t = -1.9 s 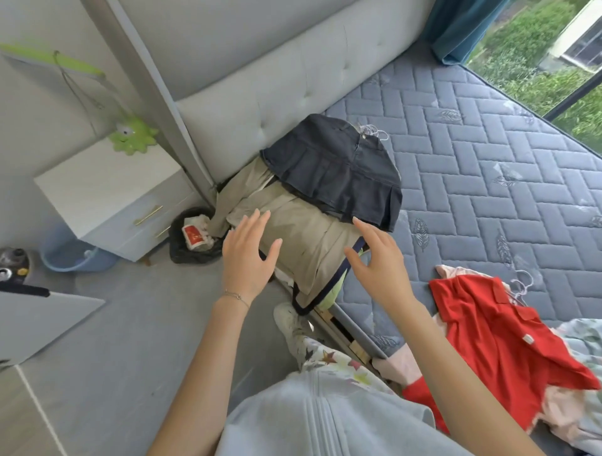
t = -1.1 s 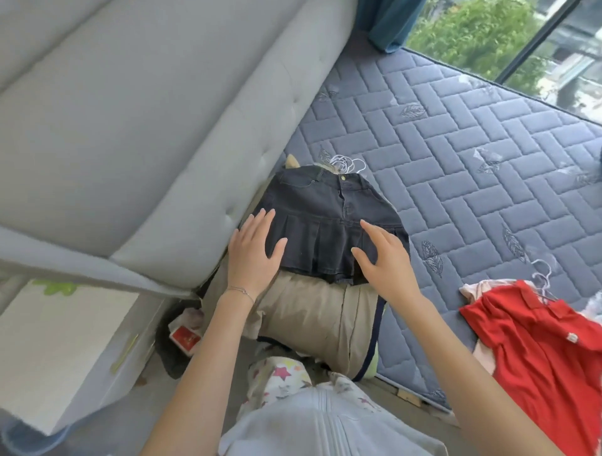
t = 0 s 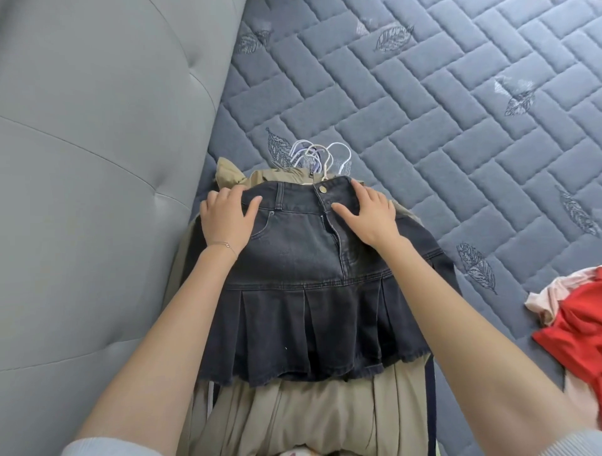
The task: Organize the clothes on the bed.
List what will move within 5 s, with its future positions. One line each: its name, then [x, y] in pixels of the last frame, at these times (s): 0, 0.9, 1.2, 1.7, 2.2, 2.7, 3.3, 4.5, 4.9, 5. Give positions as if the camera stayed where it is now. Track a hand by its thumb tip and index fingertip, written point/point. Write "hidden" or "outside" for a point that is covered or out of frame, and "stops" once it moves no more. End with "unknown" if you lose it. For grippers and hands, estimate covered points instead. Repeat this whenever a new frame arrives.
black denim pleated skirt: [310, 278] [355, 447] outside hidden outside outside [495, 317] [560, 337] stops
left hand: [256, 197]/[241, 192] [238, 402]/[214, 360] unknown
right hand: [335, 204]/[354, 181] [549, 419]/outside unknown

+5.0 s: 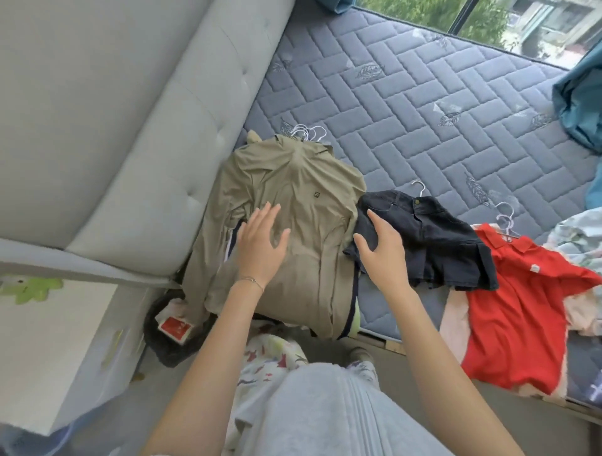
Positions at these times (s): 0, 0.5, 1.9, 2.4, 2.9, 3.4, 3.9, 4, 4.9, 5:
khaki zip jacket: [292, 226] [292, 226] [290, 219] [280, 224] [255, 262] [258, 349] [404, 427] [454, 444] outside outside
left hand: [286, 228]/[277, 204] [252, 183]/[248, 164] [272, 147]/[263, 147] [262, 154]/[245, 164] [209, 190]/[183, 206] [219, 282]/[173, 294] [427, 366]/[372, 365] [479, 383]/[417, 373] outside outside
right hand: [357, 234]/[371, 209] [314, 194]/[330, 174] [312, 154]/[322, 159] [303, 157]/[318, 172] [278, 198]/[304, 223] [307, 318]/[333, 359] [532, 421]/outside [587, 437]/outside outside outside

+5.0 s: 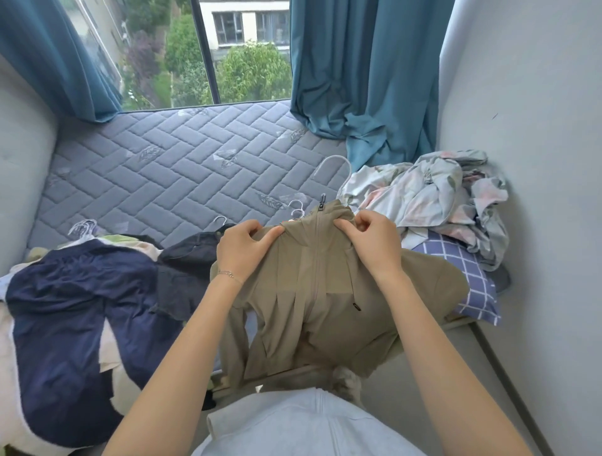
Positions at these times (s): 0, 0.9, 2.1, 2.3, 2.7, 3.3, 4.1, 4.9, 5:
khaki zip jacket: [320, 291] [335, 255] [317, 274] stops
left hand: [281, 226]/[249, 245] [299, 208]/[288, 222] [281, 231]/[270, 219] [276, 242]/[259, 233] [220, 308]/[191, 300] outside outside outside outside
right hand: [337, 219]/[362, 234] [334, 200]/[345, 201] [305, 217]/[304, 202] [296, 224]/[292, 207] [249, 288]/[240, 265] [66, 419]/[57, 380] outside outside outside

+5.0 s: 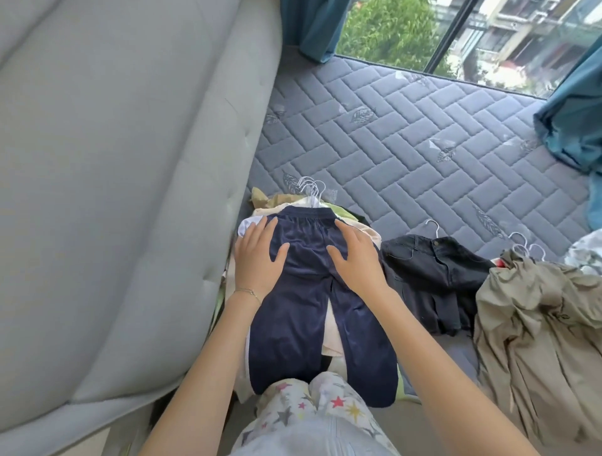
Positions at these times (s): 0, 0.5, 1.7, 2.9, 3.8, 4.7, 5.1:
navy track pants: [315, 291] [315, 284] [316, 300] [305, 322] [308, 318] outside outside
left hand: [286, 243]/[274, 220] [289, 222]/[280, 209] [286, 240]/[279, 245] [269, 276]/[266, 282] [257, 272]/[254, 276] [369, 411]/[359, 398] [499, 410]/[479, 403]
right hand: [329, 246]/[338, 221] [327, 225]/[335, 210] [342, 239]/[341, 239] [323, 265]/[318, 267] [327, 263]/[328, 262] [498, 452]/outside outside

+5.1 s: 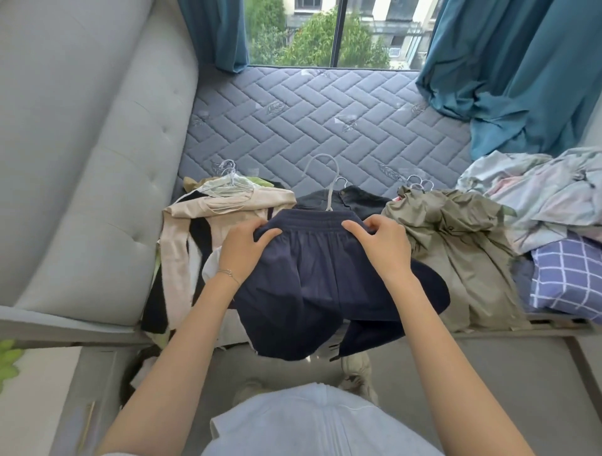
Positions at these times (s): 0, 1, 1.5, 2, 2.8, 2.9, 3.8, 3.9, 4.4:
navy track pants: [315, 282] [371, 218] [352, 243] [358, 248] stops
cream ribbed long-sleeve top: [226, 212] [226, 212] [226, 212] [226, 212] [226, 212] [226, 212] [226, 212] [226, 212] [239, 242]
left hand: [282, 228]/[277, 231] [343, 157]/[338, 163] [325, 195]/[323, 196] [324, 199]/[320, 188] [271, 228]/[256, 211] [253, 230]/[239, 213] [182, 214]/[176, 199] [187, 213]/[182, 198] [203, 203]/[201, 197]
right hand: [350, 218]/[366, 236] [387, 150]/[398, 166] [359, 189]/[362, 192] [354, 199]/[359, 186] [318, 216]/[321, 195] [301, 217]/[305, 196] [219, 205]/[229, 189] [223, 203]/[231, 188] [241, 197]/[247, 189]

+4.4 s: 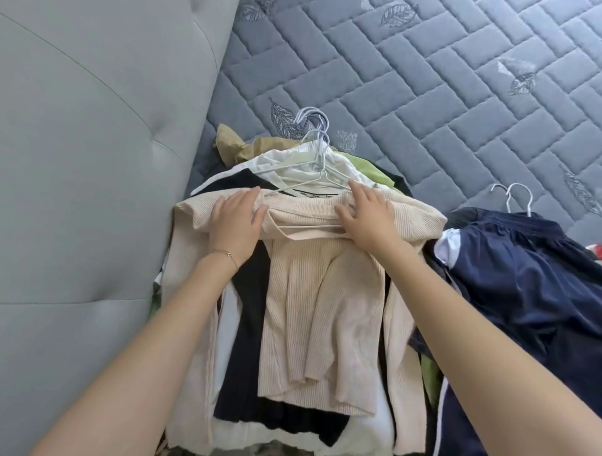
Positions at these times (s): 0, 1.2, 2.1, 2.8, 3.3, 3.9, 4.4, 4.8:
cream ribbed long-sleeve top: [320, 296] outside hidden hidden outside outside outside outside

